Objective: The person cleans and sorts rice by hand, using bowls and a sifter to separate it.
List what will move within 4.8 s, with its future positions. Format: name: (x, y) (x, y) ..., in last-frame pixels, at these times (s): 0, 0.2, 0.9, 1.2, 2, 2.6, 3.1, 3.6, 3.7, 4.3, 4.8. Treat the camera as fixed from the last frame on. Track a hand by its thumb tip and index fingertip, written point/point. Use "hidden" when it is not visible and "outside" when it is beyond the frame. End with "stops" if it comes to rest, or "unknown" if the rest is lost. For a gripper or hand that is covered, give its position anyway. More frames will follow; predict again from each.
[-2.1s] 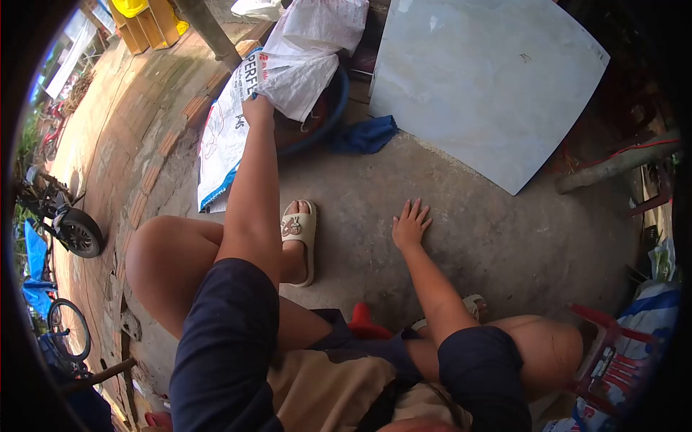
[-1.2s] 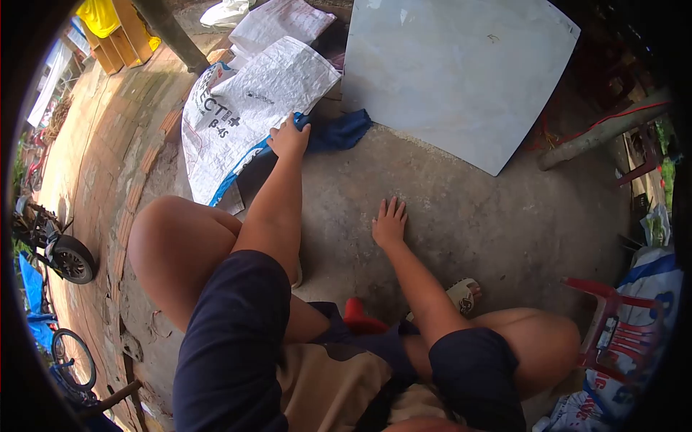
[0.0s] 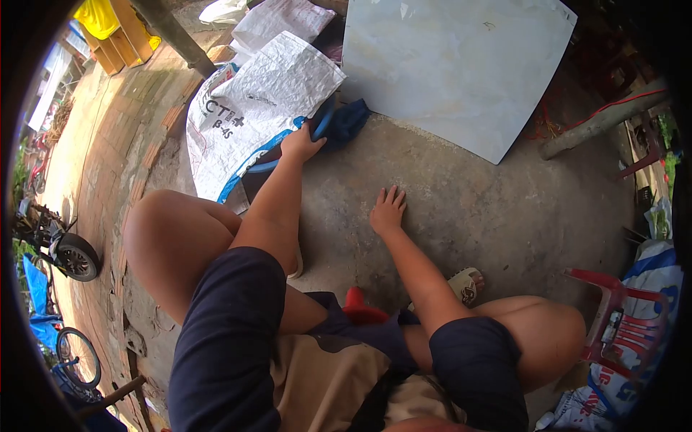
white printed woven sack: (251, 108) (249, 107) (175, 115) (184, 121) (204, 123) (166, 124) (173, 167) (228, 150) stops
large blue plastic basin: (283, 138) (288, 129) (256, 105) (265, 116) (272, 119) (272, 123) (273, 125) (285, 113) (289, 103) (447, 170) (464, 202)
red bowl of rice: (261, 109) (261, 109) (261, 109) (263, 127) (268, 133) (272, 134) (273, 137) (283, 124) (288, 115) (448, 181) (459, 209)
small steel cup: (247, 111) (247, 111) (247, 111) (247, 111) (247, 111) (247, 111) (247, 111) (270, 107) (276, 98) (457, 173) (474, 206)
round tan woven sifting tray: hidden hidden hidden hidden hidden hidden hidden hidden hidden (417, 201) (480, 245)
left hand: (322, 141)/(305, 127) (321, 128)/(305, 120) (205, 83)/(185, 82) (212, 104)/(204, 112) (259, 117)/(247, 113) (224, 65)/(237, 59) (208, 133)/(206, 140) (229, 107)/(223, 113) (231, 89)/(229, 93) (387, 180)/(382, 181) (362, 167)/(353, 142)
right hand: (373, 208)/(384, 187) (359, 191)/(379, 180) (316, 139)/(312, 143) (323, 145)/(323, 149) (318, 144)/(321, 145) (322, 146)/(324, 148) (323, 145)/(323, 149) (339, 150)/(346, 141) (344, 147)/(352, 139) (500, 210)/(509, 199) (486, 189)/(500, 186)

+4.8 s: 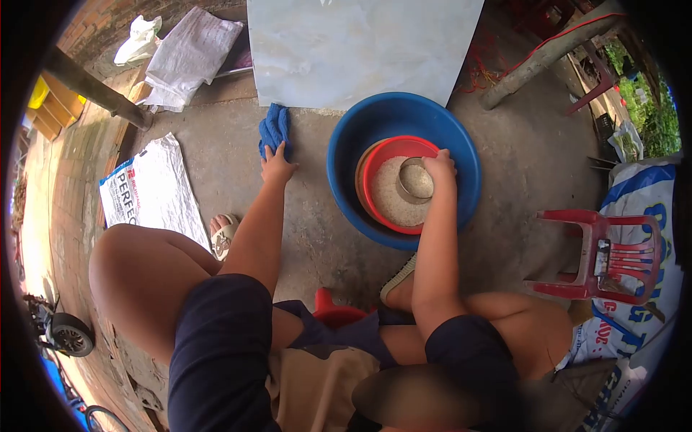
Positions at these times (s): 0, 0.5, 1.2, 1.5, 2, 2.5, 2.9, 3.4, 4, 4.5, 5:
red bowl of rice: (403, 185) (403, 185) (412, 192) (408, 186) (394, 179) (407, 151) (380, 153) (406, 139) (396, 128) (353, 120) (393, 125)
small steel cup: (416, 179) (407, 176) (445, 152) (438, 129) (271, 140) (258, 151) stops
blue cloth rag: (274, 132) (195, 109) (178, 131) stops
left hand: (295, 168)/(280, 146) (214, 89)/(193, 103) (424, 157)/(435, 127) (419, 141)/(418, 107) (271, 141)/(274, 146) (313, 101)/(304, 109) (338, 127)/(339, 103) (350, 117)/(348, 91) (338, 93)/(334, 69) (300, 92)/(301, 69) (335, 90)/(333, 69)
right hand: (429, 157)/(444, 149) (429, 177)/(429, 163) (454, 167)/(465, 155) (444, 193)/(460, 189) (430, 182)/(429, 175) (452, 149)/(447, 146) (435, 139)/(425, 144) (471, 120)/(458, 122) (462, 112)/(441, 111) (433, 99)/(421, 105) (465, 109)/(447, 110)

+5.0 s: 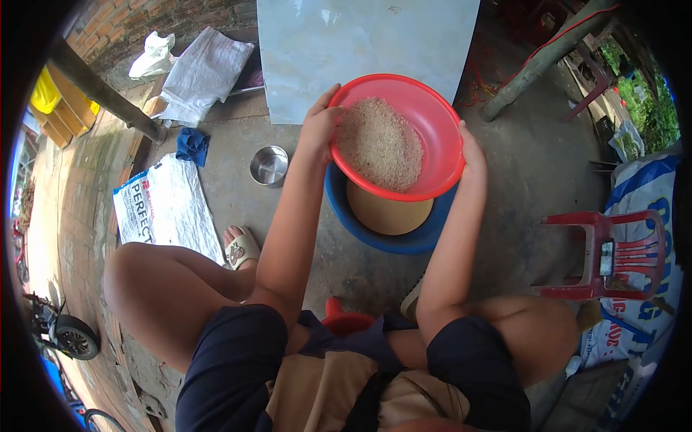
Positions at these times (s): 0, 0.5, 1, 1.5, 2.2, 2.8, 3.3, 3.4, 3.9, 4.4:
large blue plastic basin: (393, 192) (393, 192) (393, 192) (393, 192) (393, 192) (393, 192) (474, 202) (482, 200) (476, 187) (466, 185)
red bowl of rice: (396, 137) (412, 141) (395, 135) (367, 136) (430, 155) (406, 113) (464, 142) (462, 137) (388, 136) (350, 154)
left hand: (343, 107)/(341, 87) (364, 105)/(357, 83) (342, 103)/(340, 83) (312, 106)/(313, 86) (377, 136)/(385, 136) (347, 89)/(348, 77) (405, 99)/(412, 91) (402, 97)/(410, 89) (359, 137)/(343, 134) (334, 174)/(317, 164)
right hand: (462, 120)/(445, 123) (471, 125)/(454, 126) (464, 118)/(449, 125) (439, 116)/(431, 131) (503, 131)/(487, 138) (467, 198)/(471, 207) (497, 233)/(492, 243) (493, 242)/(487, 250) (447, 219)/(442, 231) (393, 213)/(393, 219)

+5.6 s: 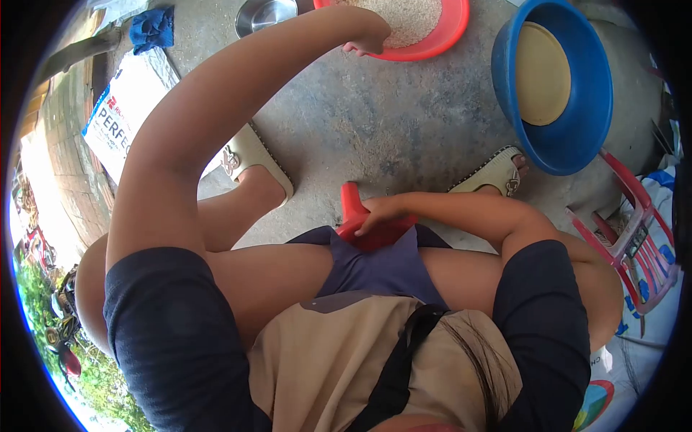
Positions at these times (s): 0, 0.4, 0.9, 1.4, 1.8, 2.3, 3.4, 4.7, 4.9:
large blue plastic basin: (554, 86) (554, 86) (554, 86) (554, 86) (553, 87) (554, 76) (553, 100) (577, 122) (580, 125)
round tan woven sifting tray: (541, 73) (541, 73) (541, 73) (541, 73) (541, 73) (541, 73) (538, 83) (523, 60) (525, 60)
low red plastic stool: (373, 227) (366, 232) (347, 234) (355, 224) stops
left hand: (375, 51)/(355, 53) (386, 33)/(377, 37) (411, 30)/(403, 34) (450, 48)/(439, 52) (408, 7)/(393, 2) (470, 49)/(468, 27) (475, 60)/(464, 37) (493, 81)/(477, 36) (502, 85)/(486, 42)
right hand: (360, 234)/(360, 226) (347, 241)/(348, 233) (320, 239)/(328, 229) (323, 192)/(344, 191) (498, 39)/(519, 20) (517, 82)/(515, 82) (472, 84)/(477, 84) (547, 116)/(549, 128) (553, 114)/(549, 118)

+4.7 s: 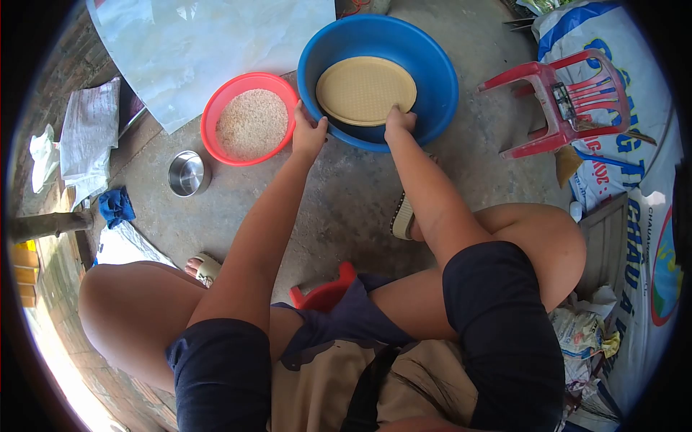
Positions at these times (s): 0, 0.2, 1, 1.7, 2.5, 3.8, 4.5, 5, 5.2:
large blue plastic basin: (377, 83) (376, 81) (404, 70) stops
round tan woven sifting tray: (365, 91) (365, 90) (405, 73) (242, 61) (284, 137) (239, 133) (255, 122) (272, 141) (294, 160)
left hand: (326, 119)/(299, 103) (332, 116)/(306, 101) (279, 109)/(291, 112) (152, 46)/(163, 57) (209, 140)/(209, 141) (188, 83)/(194, 91) (178, 94)/(186, 100) (202, 122)/(204, 130) (209, 130)/(208, 129)
right hand: (394, 106)/(407, 112) (393, 100)/(397, 106) (452, 79)/(453, 79) (350, 66)/(343, 74) (324, 86)/(327, 98) (319, 98)/(286, 109) (355, 76)/(325, 91) (323, 96)/(314, 98) (335, 121)/(330, 130)

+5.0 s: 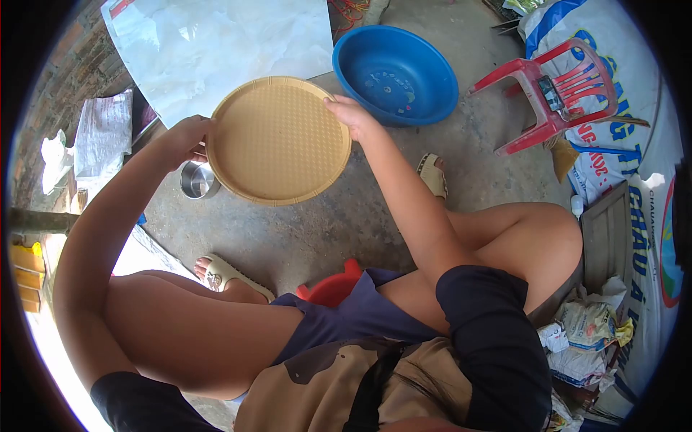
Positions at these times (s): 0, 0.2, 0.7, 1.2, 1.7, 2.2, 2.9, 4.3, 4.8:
red bowl of rice: (260, 125) (260, 125) (260, 125) (260, 125) (260, 125) (262, 123) (258, 117) (235, 136) (235, 137)
small steel cup: (199, 179) (199, 179) (199, 179) (199, 179) (199, 179) (199, 179) (199, 179) (190, 180) (163, 166)
round tan woven sifting tray: (279, 139) (298, 161) (322, 189) (333, 195) (326, 190) stops
left hand: (217, 120)/(218, 129) (224, 126)/(222, 128) (222, 132)/(220, 134) (227, 128)/(225, 131) (236, 118)/(235, 122) (216, 103)/(228, 89) (255, 149)/(247, 132) (194, 191)/(196, 194) (174, 180)/(154, 189)
right hand: (322, 99)/(315, 102) (334, 124)/(331, 133) (347, 151)/(350, 157) (351, 155)/(356, 159) (346, 158)/(357, 151) (296, 124)/(303, 125) (285, 143)/(286, 141) (265, 154)/(270, 153) (265, 155)/(270, 155)

